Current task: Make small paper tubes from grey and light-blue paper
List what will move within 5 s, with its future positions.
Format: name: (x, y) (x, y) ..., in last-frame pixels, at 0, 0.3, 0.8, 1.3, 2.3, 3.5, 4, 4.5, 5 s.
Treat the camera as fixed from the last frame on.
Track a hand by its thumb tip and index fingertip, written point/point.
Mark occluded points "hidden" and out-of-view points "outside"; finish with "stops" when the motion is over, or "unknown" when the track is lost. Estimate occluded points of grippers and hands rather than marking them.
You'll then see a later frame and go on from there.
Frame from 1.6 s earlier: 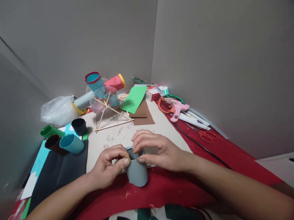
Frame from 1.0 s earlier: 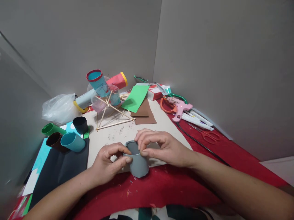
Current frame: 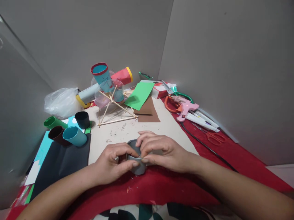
grey paper tube: (137, 158) (138, 161) (138, 163) (138, 163) (137, 165) (142, 166) (138, 170) stops
left hand: (139, 163)/(138, 160) (136, 161)/(134, 153) (141, 166)/(135, 166) (138, 162)/(133, 163) (138, 165)/(136, 160) (139, 163)/(139, 166) (139, 166)/(138, 154) (139, 165)/(136, 162) (138, 165)/(135, 159)
right hand: (141, 161)/(144, 164) (144, 159)/(146, 159) (140, 162)/(143, 165) (140, 160)/(141, 161) (142, 158)/(147, 165) (140, 163)/(144, 167) (143, 161)/(145, 163) (144, 165)/(149, 168) (142, 163)/(145, 162)

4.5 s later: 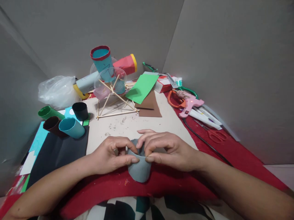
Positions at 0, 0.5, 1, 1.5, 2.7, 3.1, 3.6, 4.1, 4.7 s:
grey paper tube: (139, 163) (140, 163) (139, 161) (144, 130) (135, 126) (127, 123) (126, 136) (125, 134) (119, 126)
left hand: (139, 161)/(136, 157) (138, 160)/(135, 153) (140, 160)/(138, 165) (123, 131)/(123, 120) (128, 142)/(128, 135) (114, 123)/(118, 125) (119, 138)/(125, 124) (131, 144)/(114, 109) (128, 133)/(110, 108)
right hand: (145, 161)/(151, 164) (143, 158)/(146, 157) (143, 160)/(145, 164) (159, 117)/(157, 119) (147, 122)/(146, 124) (152, 120)/(145, 126) (154, 117)/(146, 124) (152, 118)/(145, 126) (145, 123)/(141, 130)

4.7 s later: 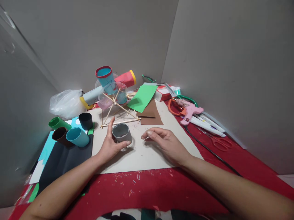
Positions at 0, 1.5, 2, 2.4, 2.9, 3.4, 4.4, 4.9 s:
grey paper tube: (122, 135) (123, 139) (123, 139) (123, 139) (122, 135) (124, 134) (130, 145) (132, 144)
right hand: (146, 131)/(143, 138) (84, 214)/(84, 214) (75, 203)/(66, 199) (111, 169)/(117, 177) (133, 137)/(129, 137) (129, 139)/(127, 143) (127, 134)/(129, 138) (129, 133)/(130, 138)

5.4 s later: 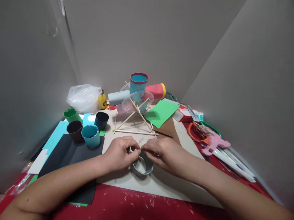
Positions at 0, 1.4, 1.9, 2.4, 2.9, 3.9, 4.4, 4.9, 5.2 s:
grey paper tube: (142, 164) (139, 159) (136, 160) (135, 161) (136, 163) (138, 160) (141, 164) (144, 160) (143, 161)
left hand: (138, 151)/(139, 153) (131, 154)/(132, 158) (130, 151)/(130, 157) (134, 151)/(130, 157) (137, 152)/(134, 157) (134, 150)/(129, 157) (137, 157)/(137, 159) (136, 154)/(138, 155) (134, 156)/(135, 160)
right hand: (146, 151)/(143, 156) (143, 153)/(143, 159) (145, 150)/(142, 154) (144, 149)/(143, 152) (146, 151)/(144, 155) (147, 145)/(153, 153) (147, 156)/(146, 160) (147, 152)/(148, 160) (145, 154)/(146, 160)

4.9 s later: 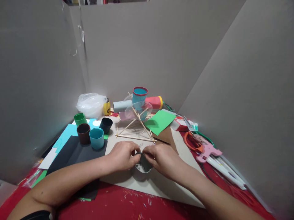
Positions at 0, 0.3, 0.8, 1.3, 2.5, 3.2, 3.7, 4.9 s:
left hand: (137, 155)/(139, 156) (136, 157)/(136, 161) (136, 157)/(137, 159) (135, 154)/(135, 159) (138, 159)/(142, 159) (135, 156)/(138, 158) (137, 157)/(137, 160) (144, 149)/(139, 155)
right hand: (147, 155)/(148, 161) (146, 156)/(146, 162) (148, 156)/(148, 164) (147, 152)/(143, 151) (148, 159)/(149, 167) (147, 157)/(147, 163) (148, 155)/(149, 163) (147, 153)/(152, 163)

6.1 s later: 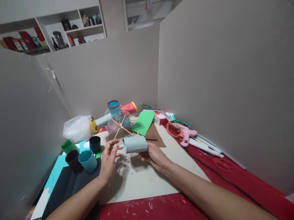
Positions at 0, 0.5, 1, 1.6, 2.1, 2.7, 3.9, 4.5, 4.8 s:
grey paper tube: (135, 144) (134, 146) (142, 171) (141, 172) (137, 160) (122, 153) (113, 159) (108, 158) (98, 160)
light-blue paper tube: (88, 161) (88, 161) (88, 161) (88, 161) (88, 161) (88, 161) (89, 165) (79, 162) (66, 164)
dark brown paper tube: (74, 161) (74, 161) (74, 161) (74, 161) (74, 161) (74, 161) (77, 161) (66, 162) (50, 165)
left hand: (117, 143)/(119, 141) (125, 148)/(127, 149) (139, 166)/(135, 167) (140, 171)/(132, 172) (129, 151)/(126, 158) (112, 147)/(109, 153) (90, 168)/(89, 163) (79, 168)/(74, 169) (67, 170)/(60, 173)
right hand: (137, 141)/(135, 145) (139, 144)/(136, 145) (135, 158)/(132, 154) (134, 162)/(136, 168) (143, 138)/(139, 138) (134, 164)/(129, 145) (116, 163)/(120, 166) (111, 162)/(115, 163) (100, 163)/(102, 165)

